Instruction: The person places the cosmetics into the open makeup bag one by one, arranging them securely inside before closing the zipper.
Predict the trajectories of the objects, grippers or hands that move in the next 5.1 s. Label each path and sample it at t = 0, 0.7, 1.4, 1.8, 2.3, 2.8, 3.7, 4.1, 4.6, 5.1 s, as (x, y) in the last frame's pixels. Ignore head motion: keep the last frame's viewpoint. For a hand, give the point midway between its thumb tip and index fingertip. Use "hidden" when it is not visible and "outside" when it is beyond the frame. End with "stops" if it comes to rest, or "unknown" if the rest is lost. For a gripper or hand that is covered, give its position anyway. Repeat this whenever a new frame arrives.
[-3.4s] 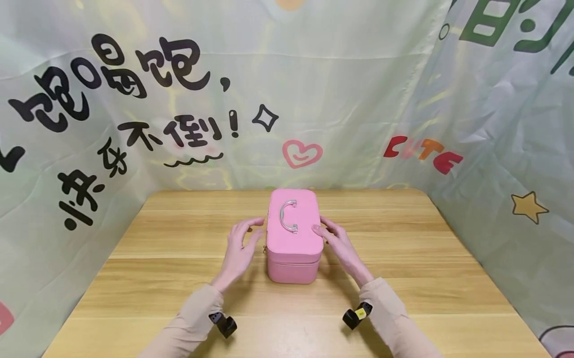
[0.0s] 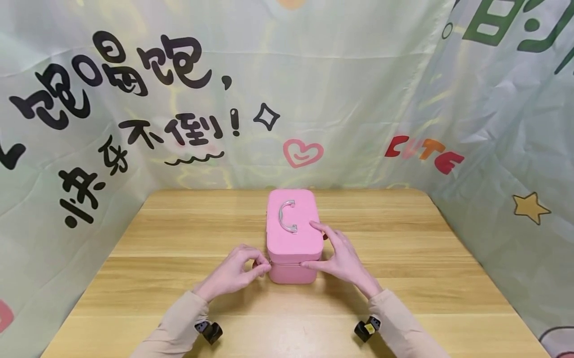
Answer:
left hand: (272, 273) (277, 274) (275, 269) (275, 271) (285, 272) (294, 271) (288, 262) (273, 240) (273, 227) (273, 227)
right hand: (311, 245) (309, 244) (306, 243) (308, 244) (307, 245) (305, 245) (314, 262) (303, 273) (299, 272) (299, 271)

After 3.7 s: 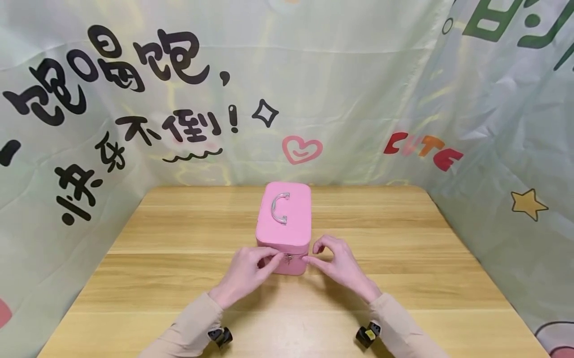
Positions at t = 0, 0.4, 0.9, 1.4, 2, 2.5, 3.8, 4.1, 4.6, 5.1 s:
left hand: (287, 259) (272, 237) (272, 224) (272, 225) (273, 225) (272, 225) (273, 225) (272, 224) (248, 211) (259, 222)
right hand: (313, 259) (302, 270) (298, 269) (298, 268) (305, 268) (316, 266) (323, 231) (322, 231) (305, 250) (301, 253)

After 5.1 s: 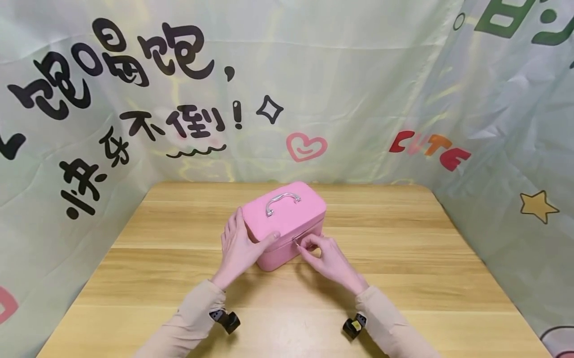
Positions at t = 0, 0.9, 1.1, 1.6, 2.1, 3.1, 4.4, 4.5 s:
left hand: (263, 220) (258, 211) stops
right hand: (304, 252) (297, 251) (296, 252) (304, 252) (312, 252) (338, 249) (316, 265) (316, 265)

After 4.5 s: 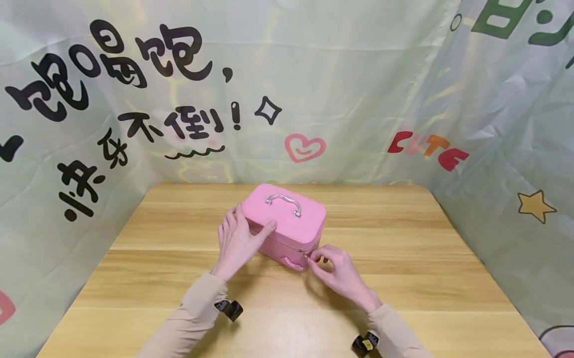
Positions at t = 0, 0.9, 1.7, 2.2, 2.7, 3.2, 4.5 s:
pink makeup case with silver handle: (283, 225) (286, 221) (288, 220) stops
left hand: (260, 212) (260, 204) (275, 207) (276, 205) (276, 206) (277, 204) (276, 211)
right hand: (315, 266) (306, 264) (300, 262) (307, 263) (327, 258) (338, 255) (317, 260)

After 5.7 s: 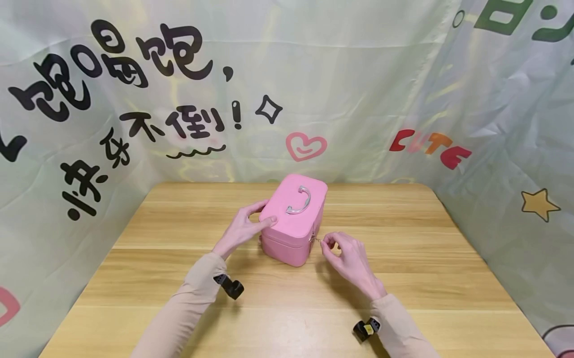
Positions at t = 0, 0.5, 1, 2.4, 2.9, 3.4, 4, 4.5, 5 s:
left hand: (278, 209) (278, 209) (278, 210) (278, 211) (276, 213) (262, 202) (267, 202) (267, 207) (263, 211)
right hand: (328, 246) (329, 245) (330, 246) (318, 227) (319, 222) (325, 217) (328, 215) (334, 220) (328, 228)

